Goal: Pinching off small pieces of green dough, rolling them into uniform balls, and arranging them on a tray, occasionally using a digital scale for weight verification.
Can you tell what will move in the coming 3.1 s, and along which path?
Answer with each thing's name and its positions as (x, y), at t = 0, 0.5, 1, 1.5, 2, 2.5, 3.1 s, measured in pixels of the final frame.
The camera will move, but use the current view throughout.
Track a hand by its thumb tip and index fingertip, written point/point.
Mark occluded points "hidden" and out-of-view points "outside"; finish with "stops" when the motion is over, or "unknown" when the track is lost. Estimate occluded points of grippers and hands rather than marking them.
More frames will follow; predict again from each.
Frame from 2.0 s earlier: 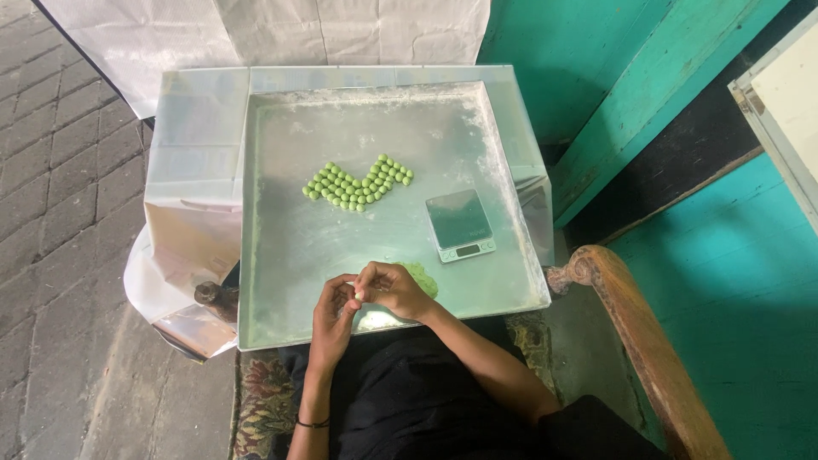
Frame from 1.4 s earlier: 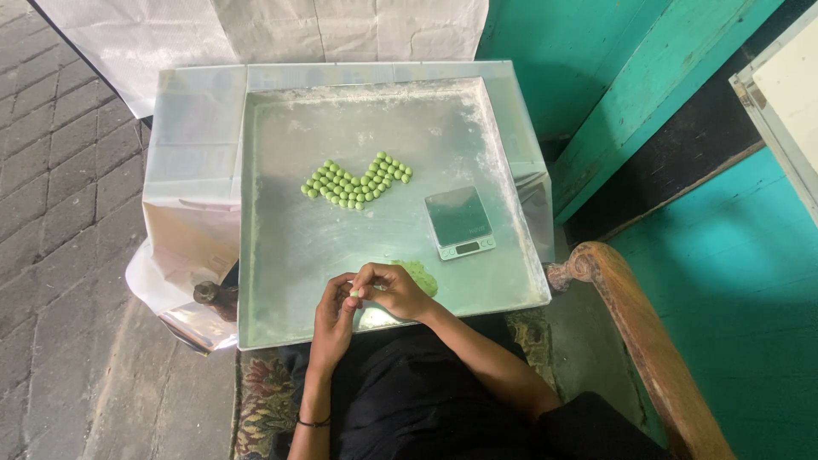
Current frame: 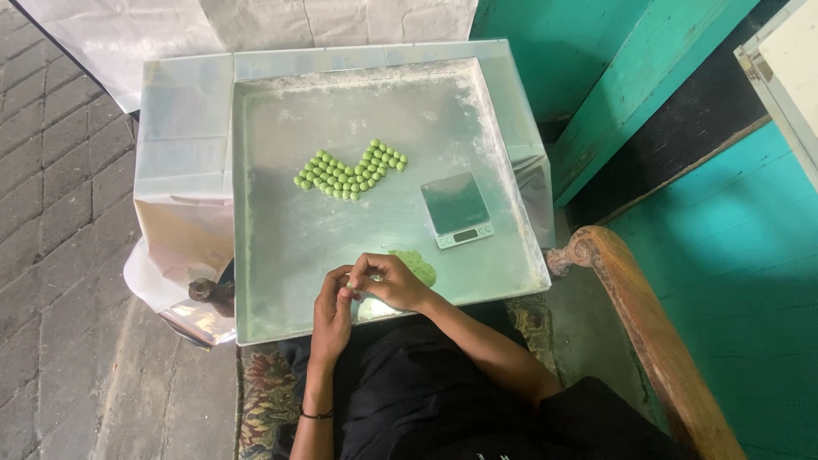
left hand: (346, 286)/(356, 269) (342, 283)/(351, 267) (337, 284)/(340, 277) (345, 285)/(347, 283) (341, 285)/(345, 284) (341, 288)/(339, 286) (352, 290)/(347, 289)

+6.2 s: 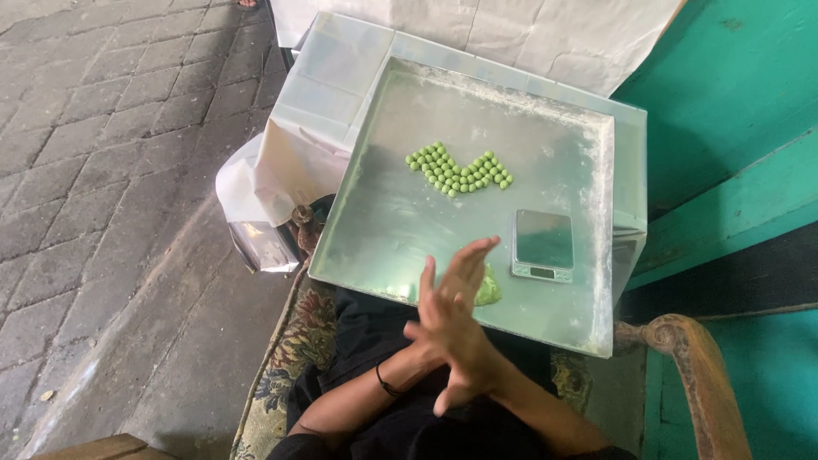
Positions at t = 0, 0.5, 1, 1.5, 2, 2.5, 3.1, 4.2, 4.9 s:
left hand: (438, 292)/(486, 245) (418, 264)/(473, 238) (421, 261)/(467, 239) (424, 266)/(481, 249) (416, 266)/(478, 248) (421, 270)/(479, 253) (424, 279)/(459, 245) (432, 273)/(488, 251) (423, 252)/(455, 249)
right hand: (445, 435)/(401, 343) (437, 424)/(390, 326) (435, 402)/(403, 300) (439, 378)/(425, 278) (433, 387)/(419, 291) (435, 409)/(401, 325) (433, 387)/(408, 294) (426, 341)/(411, 253) (427, 292)/(428, 268)

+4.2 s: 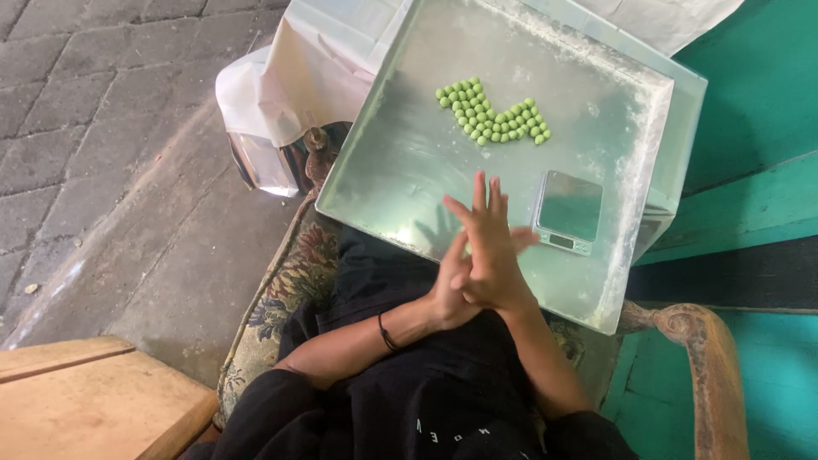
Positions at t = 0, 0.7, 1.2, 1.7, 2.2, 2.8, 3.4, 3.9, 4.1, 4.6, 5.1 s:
small green dough ball: hidden (460, 238) (489, 172) (491, 151) (491, 145) stops
small green dough piece: hidden hidden hidden hidden hidden hidden hidden (514, 246) (517, 245) (581, 224) (579, 208)
left hand: (456, 229)/(525, 215) (447, 202)/(481, 205) (449, 206)/(470, 191) (446, 203)/(469, 193) (449, 204)/(469, 193) (501, 260)/(500, 224) (502, 258)/(500, 230) stops
right hand: (444, 302)/(439, 204) (444, 247)/(450, 222) (483, 171)/(490, 174) (488, 154)/(492, 148) (495, 150)/(493, 143) (506, 237)/(515, 220) (502, 252)/(508, 240) (517, 241)/(515, 245) (524, 240)/(520, 245) (594, 226)/(579, 225) (589, 215)/(597, 197)

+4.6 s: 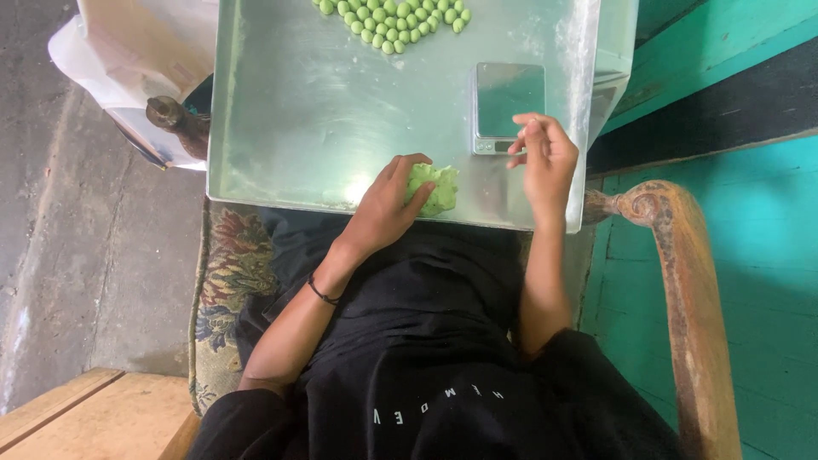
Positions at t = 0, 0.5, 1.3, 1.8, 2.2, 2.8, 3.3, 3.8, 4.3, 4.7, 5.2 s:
small green dough piece: (519, 121) (514, 102) (513, 111) (513, 111) (513, 111) (501, 120) (426, 174) (413, 173) (416, 176) (410, 174) (415, 190)
large green dough lump: (432, 189) (434, 189) (434, 190) (434, 191) (434, 190) (434, 190) (426, 165) stops
left hand: (432, 190)/(428, 165) (432, 186)/(430, 164) (436, 185)/(433, 161) (435, 188)/(434, 164) (435, 187)/(433, 162) (437, 184)/(432, 156) (429, 185)/(433, 167) (418, 176)/(412, 174) (419, 179)/(413, 159) (422, 184)/(416, 163) (422, 189)/(423, 162)
right hand: (533, 121)/(518, 123) (525, 108)/(533, 81) (451, 174)/(454, 172) (472, 161)/(471, 168) (530, 104)/(526, 98) (495, 120)/(498, 117) (423, 166)/(428, 182) (417, 170)/(417, 165) (418, 179)/(426, 174) (418, 177)/(418, 173) (417, 192)/(421, 187)

